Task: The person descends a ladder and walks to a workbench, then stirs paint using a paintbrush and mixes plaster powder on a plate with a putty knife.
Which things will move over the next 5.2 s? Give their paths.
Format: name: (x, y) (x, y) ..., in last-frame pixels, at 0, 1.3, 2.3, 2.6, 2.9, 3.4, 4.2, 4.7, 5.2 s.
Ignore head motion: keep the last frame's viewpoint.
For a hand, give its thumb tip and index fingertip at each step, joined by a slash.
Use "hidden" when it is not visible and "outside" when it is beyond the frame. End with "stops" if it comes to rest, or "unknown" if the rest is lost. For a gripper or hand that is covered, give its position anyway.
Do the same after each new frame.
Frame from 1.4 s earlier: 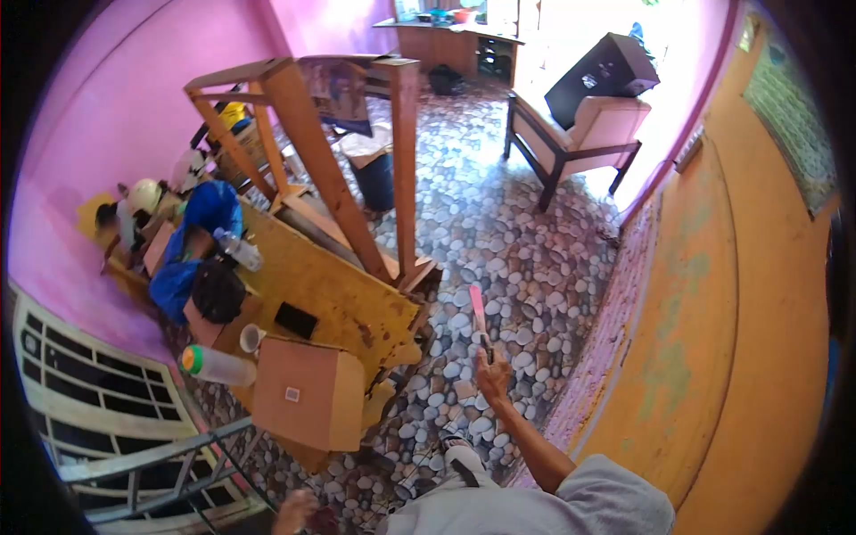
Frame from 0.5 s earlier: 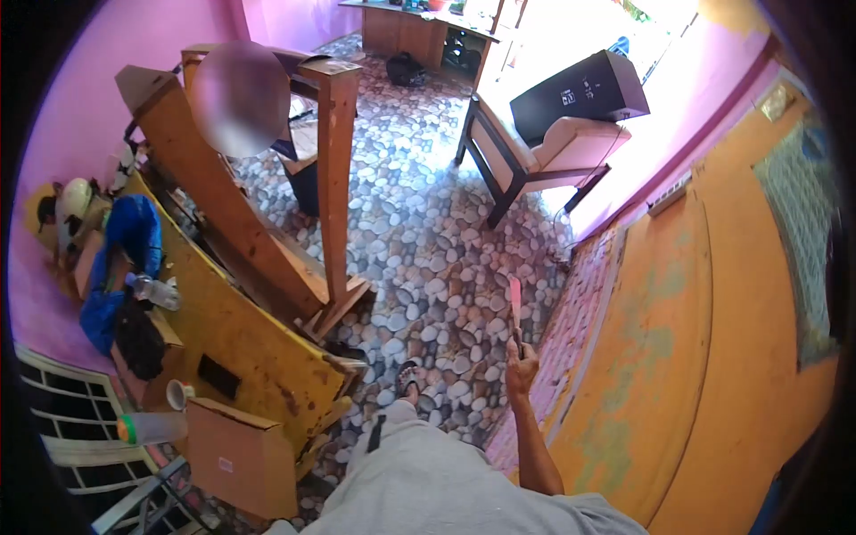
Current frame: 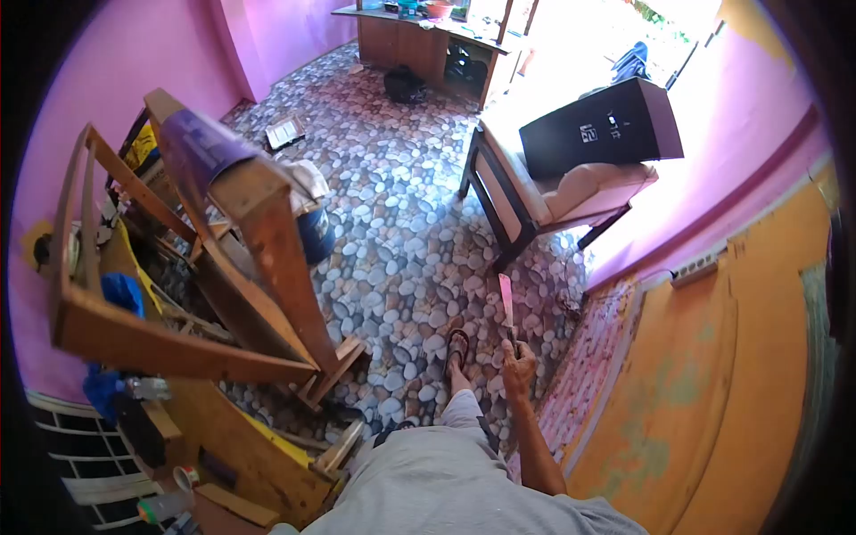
pink-stained putty knife: (508, 313) (464, 65) (468, 31) (474, 34) (485, 35) (487, 33) (468, 15) (460, 13) (448, 12)
round white plaster plate: hidden (479, 25) (479, 25) (479, 25) (479, 25) (479, 25) (460, 8) (433, 4) (413, 7)
left hand: (338, 406)/(340, 409) (356, 108)/(355, 113) (446, 12)/(445, 14) (460, 17)/(458, 20) (467, 22)/(464, 24) (471, 21)/(471, 23) (456, 7)/(456, 8) (428, 3)/(427, 5) (408, 7)/(406, 9)
right hand: (508, 340)/(508, 352) (465, 67)/(466, 73) (464, 29)/(464, 31) (471, 31)/(471, 33) (481, 31)/(481, 33) (484, 29)/(484, 31) (469, 13)/(471, 15) (460, 12)/(462, 13) (450, 12)/(447, 14)

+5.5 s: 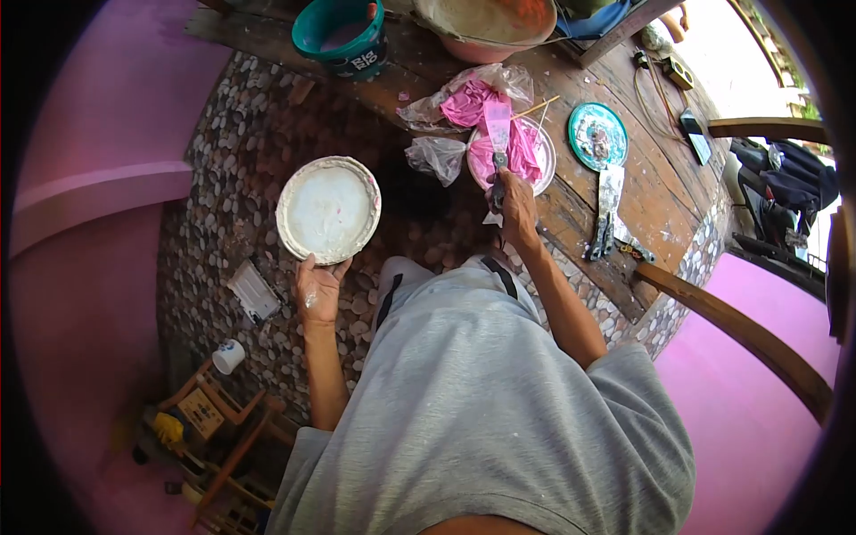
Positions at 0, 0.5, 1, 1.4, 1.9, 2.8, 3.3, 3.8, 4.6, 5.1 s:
pink-stained putty knife: (499, 148) (422, 116) (422, 104) stops
round white plaster plate: (328, 210) (254, 198) (272, 192) (369, 169) (535, 163) (572, 157) (543, 153) (549, 158) (568, 174) (551, 157)
dark-handled putty knife with grey blade: (603, 214) (603, 214) (603, 214) (603, 214) (607, 214) (598, 236) (592, 200) (598, 179) (602, 238) (595, 231)
left hand: (310, 254)/(313, 234) (237, 235)/(243, 216) (242, 234)/(252, 213) (324, 209)/(335, 183) (497, 190)/(502, 165) (555, 184)/(553, 159) (520, 179)/(520, 156) (529, 186)/(527, 163) (566, 203)/(562, 190) (550, 194)/(550, 180)
right hand: (506, 169)/(490, 186) (402, 117)/(396, 118) (405, 124)/(396, 129) (588, 236)/(600, 236) (595, 237)/(603, 243) (593, 265)/(607, 250) (594, 220)/(597, 210) (604, 194)/(603, 185) (600, 263)/(609, 249) (595, 260)/(606, 244)

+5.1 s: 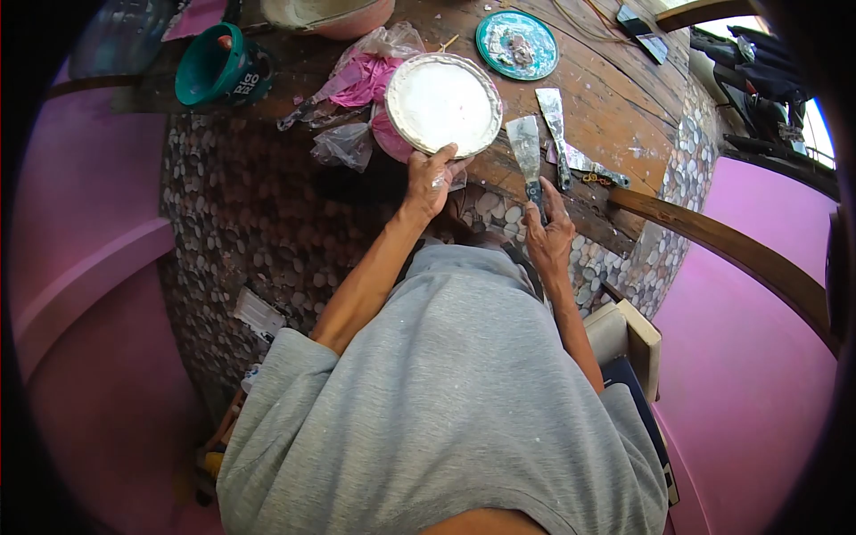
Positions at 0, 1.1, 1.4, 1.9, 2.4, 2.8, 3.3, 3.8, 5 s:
round white plaster plate: (443, 106) (354, 142) (355, 150) (362, 162) (474, 166) (515, 147) (520, 140) stops
dark-handled putty knife with grey blade: (530, 171) (404, 196) (379, 189) (377, 214) (513, 223) (578, 200) (540, 175) (492, 158) (487, 150)
dark-handled putty knife with white-crusted blade: (558, 136) (558, 136) (558, 136) (558, 136) (558, 136) (558, 136) (558, 136) (564, 136) (555, 198)
left hand: (455, 147)/(455, 131) (356, 188)/(360, 160) (346, 199)/(351, 167) (350, 207)/(357, 177) (457, 207)/(468, 182) (509, 182)/(505, 163) (549, 196)/(553, 203) (509, 186)/(504, 187) (499, 166)/(498, 172)
right hand: (532, 206)/(543, 183) (426, 229)/(430, 200) (398, 227)/(401, 200) (390, 243)/(396, 217) (501, 254)/(523, 237) (566, 230)/(573, 225) (544, 211)/(547, 196) (559, 176)/(575, 167) (565, 230)/(565, 214)

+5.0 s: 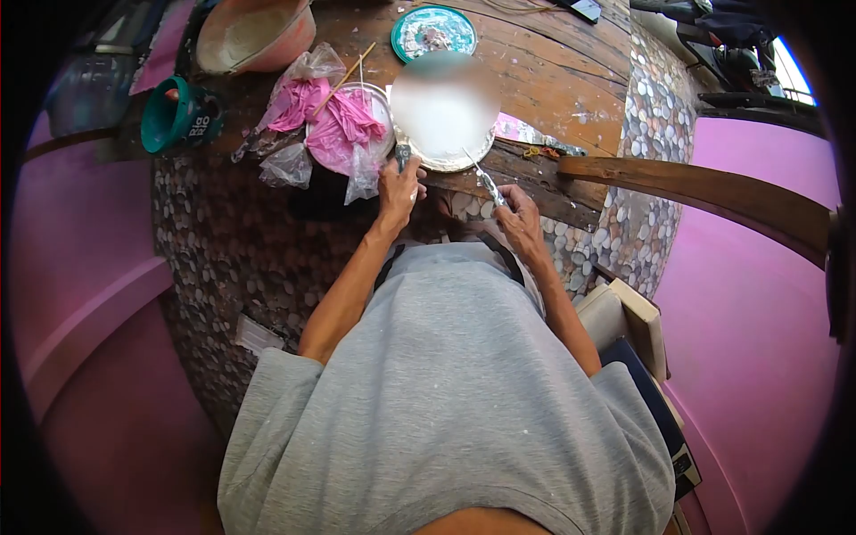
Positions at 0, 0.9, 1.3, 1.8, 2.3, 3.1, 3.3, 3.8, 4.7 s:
dark-handled putty knife with grey blade: (403, 144) (426, 175) (427, 177) (426, 177) (425, 176) (424, 173) (423, 175) (423, 182) (423, 185)
dark-handled putty knife with white-crusted blade: (484, 178) (450, 181) (443, 174) (433, 176) (429, 164) (435, 171) (436, 181) stops
left hand: (416, 157)/(421, 164) (427, 184)/(436, 194) (425, 186)/(437, 196) (423, 186)/(436, 195) (422, 189)/(437, 194) (422, 186)/(434, 197) (421, 189)/(432, 200) (422, 189)/(433, 200) (422, 194)/(434, 207)
right hand: (497, 208)/(496, 192) (442, 205)/(453, 205) (431, 197)/(445, 197) (420, 197)/(436, 200) (416, 190)/(425, 194) (423, 196)/(434, 200) (424, 201)/(435, 206) stops

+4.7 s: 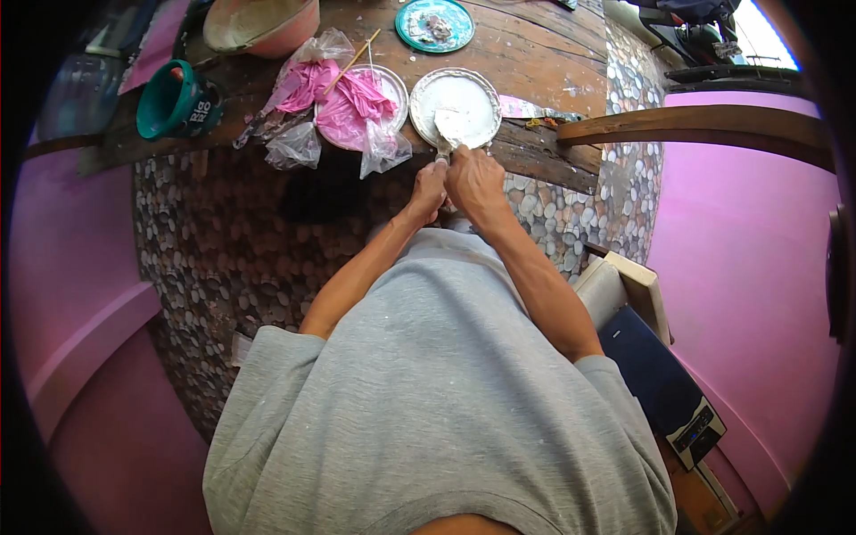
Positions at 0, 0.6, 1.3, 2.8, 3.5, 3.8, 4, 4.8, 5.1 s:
dark-handled putty knife with white-crusted blade: (456, 143) (493, 155) (471, 154) (470, 168) (470, 172) (469, 163) (471, 148) (495, 134) (484, 158)
left hand: (443, 158)/(453, 172) (449, 162)/(444, 167) (450, 164)/(452, 170) (451, 171)/(453, 181) (451, 172)/(453, 182) (451, 172)/(453, 183) (453, 176)/(456, 189) (441, 175)/(445, 180) (437, 158)/(450, 164)
right hand: (455, 160)/(461, 164) (502, 184)/(505, 168) (469, 181)/(478, 179) (469, 189)/(477, 194) (467, 190)/(474, 193) (466, 179)/(474, 186) (473, 167)/(476, 170) (504, 149)/(499, 158) (486, 160)/(475, 169)

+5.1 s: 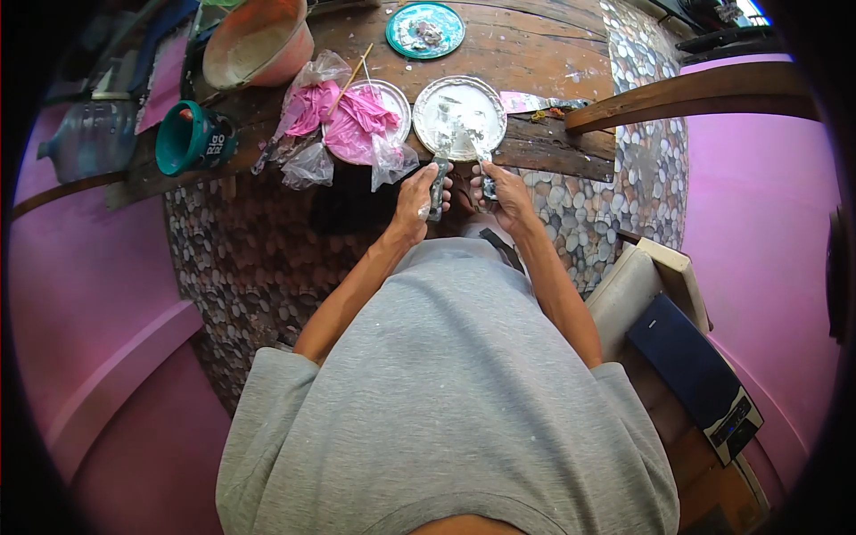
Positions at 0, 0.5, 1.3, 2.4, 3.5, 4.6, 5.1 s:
dark-handled putty knife with grey blade: (440, 167) (467, 153) (513, 158) (471, 156) (491, 170) (469, 165) (463, 168)
dark-handled putty knife with white-crusted blade: (484, 159) (475, 152) (450, 156) (454, 164) (450, 166) (455, 173) (453, 176)
left hand: (435, 166)/(450, 170) (469, 184)/(463, 163) (455, 164)/(459, 169) (458, 172)/(463, 179) (454, 174)/(451, 177) (459, 179)/(463, 190) (460, 180)/(459, 190)
right hand: (486, 161)/(477, 171) (472, 166)/(466, 170) (509, 177)/(507, 173) (472, 180)/(477, 182) (500, 194)/(500, 179) (466, 181)/(473, 183) (459, 180)/(467, 183)

